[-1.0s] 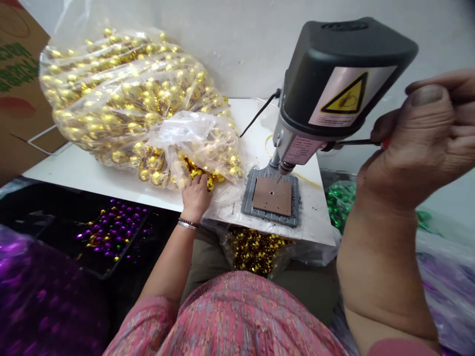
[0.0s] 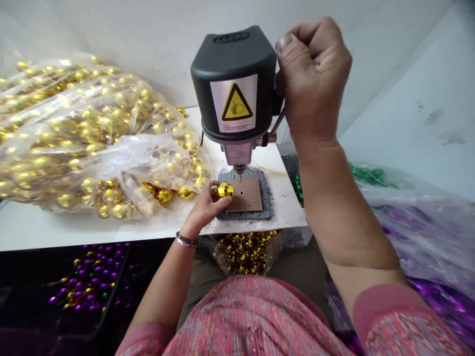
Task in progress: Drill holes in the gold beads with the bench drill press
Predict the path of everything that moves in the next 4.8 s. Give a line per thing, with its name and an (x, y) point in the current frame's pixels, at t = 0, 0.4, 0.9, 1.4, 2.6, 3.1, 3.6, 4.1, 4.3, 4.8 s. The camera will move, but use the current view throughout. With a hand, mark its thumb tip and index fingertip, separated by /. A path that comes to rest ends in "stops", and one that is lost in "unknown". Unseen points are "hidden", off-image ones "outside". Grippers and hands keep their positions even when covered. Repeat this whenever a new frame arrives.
drill press feed lever with red grip: (280, 119) (277, 121) (277, 122) (283, 134) (272, 158) (275, 139) (275, 141) (279, 139) (281, 123) (277, 121)
gold bead: (226, 191) (233, 188) (243, 188) (243, 188) (242, 190) (240, 226) hidden hidden hidden hidden
gold bead: (186, 192) (186, 192) (186, 192) (186, 192) (186, 192) (186, 192) (186, 192) (214, 206) (222, 200) (233, 189)
left hand: (231, 197)/(222, 185) (236, 194)/(230, 184) (243, 196)/(241, 179) (247, 197)/(242, 177) (248, 199)/(246, 183) (245, 241)/(249, 212) (193, 193)/(186, 191) (219, 217)/(209, 199) (226, 203)/(221, 188) (238, 195)/(230, 183)
right hand: (276, 35)/(281, 50) (276, 30)/(288, 52) (281, 30)/(283, 56) (302, 88)/(287, 65) (298, 158)/(289, 160) (299, 81)/(290, 105) (299, 92)/(285, 106) (298, 85)/(289, 97) (286, 45)/(290, 70) (280, 28)/(291, 53)

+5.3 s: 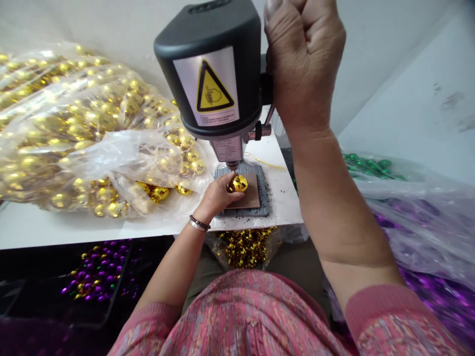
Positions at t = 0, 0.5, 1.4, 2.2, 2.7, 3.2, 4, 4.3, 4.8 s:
drill press feed lever with red grip: (271, 111) (268, 127) (264, 155) (267, 128) (265, 131) (265, 129) (272, 109) stops
gold bead: (184, 187) (184, 187) (184, 187) (184, 187) hidden hidden (224, 185) (231, 184) (238, 184)
left hand: (240, 194)/(238, 174) (242, 195)/(240, 174) (244, 196)/(242, 177) (203, 202)/(203, 196) (182, 182)/(187, 183) (207, 182)/(204, 179) (229, 189)/(226, 179) (237, 189)/(231, 175) (243, 194)/(236, 174)

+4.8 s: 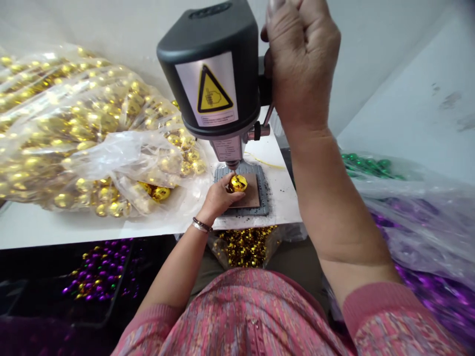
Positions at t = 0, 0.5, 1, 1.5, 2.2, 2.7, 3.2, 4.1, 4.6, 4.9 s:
drill press feed lever with red grip: (270, 111) (262, 141) (265, 148) (265, 150) (271, 113) (270, 116) (269, 117) (271, 113) stops
gold bead: (238, 184) (240, 184) (240, 185) (241, 184) (239, 188) (246, 267) hidden hidden hidden hidden
gold bead: (160, 193) (160, 193) (160, 193) (160, 193) (160, 193) (160, 193) (183, 190) (229, 184) (238, 183) (238, 184)
left hand: (242, 194)/(236, 174) (244, 195)/(239, 175) (244, 195)/(240, 175) (245, 195)/(240, 176) (241, 201)/(238, 178) (188, 197)/(192, 190) (180, 199)/(175, 191) (234, 189)/(231, 182) (242, 193)/(236, 175) (242, 193)/(236, 173)
right hand: outside/(274, 33) (275, 140)/(263, 125) (272, 157)/(268, 149) (277, 161)/(275, 157) (274, 19)/(277, 51) (280, 22)/(279, 56) (279, 23)/(275, 58) (273, 5)/(280, 45) outside/(278, 32) outside/(279, 39)

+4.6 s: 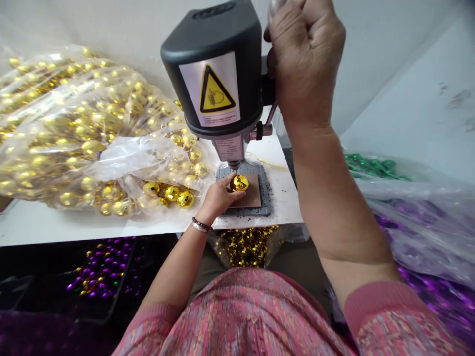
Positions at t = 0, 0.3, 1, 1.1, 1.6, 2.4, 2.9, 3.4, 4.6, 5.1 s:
drill press feed lever with red grip: (272, 111) (273, 110) (268, 148) (268, 150) (268, 153) (268, 130) (269, 129) (275, 107) (275, 117) (269, 151)
gold bead: (185, 199) (185, 199) (185, 199) (185, 199) (185, 199) (185, 198) (198, 201) (216, 188) (241, 185) (242, 185)
left hand: (244, 193)/(238, 175) (244, 193)/(238, 173) (245, 194)/(239, 174) (246, 194)/(240, 174) (247, 195)/(240, 174) (200, 202)/(203, 191) (201, 206)/(195, 191) (220, 190)/(218, 182) (244, 194)/(238, 175) unknown
right hand: outside/(282, 33) outside/(283, 40) (266, 158)/(267, 146) (269, 160)/(269, 149) (275, 159)/(278, 152) (284, 61)/(276, 81) (287, 65)/(277, 81) (272, 2)/(283, 29) (289, 48)/(273, 49) (268, 159)/(272, 146)

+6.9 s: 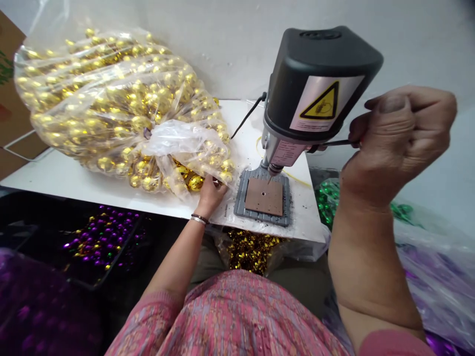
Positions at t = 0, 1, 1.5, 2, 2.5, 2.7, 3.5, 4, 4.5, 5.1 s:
drill press feed lever with red grip: (340, 143) (343, 124) (335, 127) (335, 128) (346, 148) (337, 158) (329, 161) (342, 142) (341, 146) (339, 142)
gold bead: (217, 182) (241, 190) (258, 186) (266, 187) (266, 188) (267, 188) (267, 187) (262, 220) hidden hidden
gold bead: (195, 183) (195, 183) (195, 183) (195, 183) (195, 183) (195, 183) (195, 183) (195, 183) (190, 180) (230, 196)
left hand: (226, 185)/(220, 179) (236, 187)/(240, 181) (267, 189)/(260, 183) (270, 196)/(266, 186) (272, 196)/(269, 187) (271, 196)/(269, 187) (272, 198)/(269, 188) (264, 237)/(269, 212) (201, 186)/(196, 176) (230, 199)/(227, 181)
right hand: (391, 95)/(364, 110) (380, 36)/(385, 65) (379, 28)/(384, 60) (385, 27)/(378, 63) (378, 132)/(366, 120) (335, 164)/(340, 150) (343, 166)/(343, 161) (395, 93)/(373, 99) (401, 93)/(365, 107) (375, 102)/(355, 104)

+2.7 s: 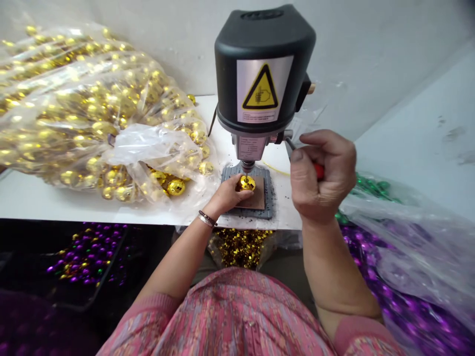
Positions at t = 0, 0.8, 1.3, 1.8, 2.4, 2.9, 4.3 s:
drill press feed lever with red grip: (295, 149) (289, 153) (297, 132) (295, 136) (296, 132) (295, 117) (296, 116)
gold bead: (247, 184) (248, 183) (244, 218) hidden hidden hidden hidden
gold bead: (176, 187) (176, 187) (176, 187) (169, 185) (209, 197) (222, 188) (243, 183)
left hand: (252, 192)/(249, 183) (253, 193)/(250, 183) (246, 234)/(250, 208) (181, 190)/(176, 180) (209, 200)/(206, 182) (229, 194)/(226, 181) (248, 191)/(245, 177)
right hand: (294, 155)/(296, 140) (302, 157)/(301, 152) (333, 76)/(320, 85) (335, 75)/(313, 93) (318, 87)/(307, 91) (316, 26)/(310, 48) (328, 9)/(323, 46)

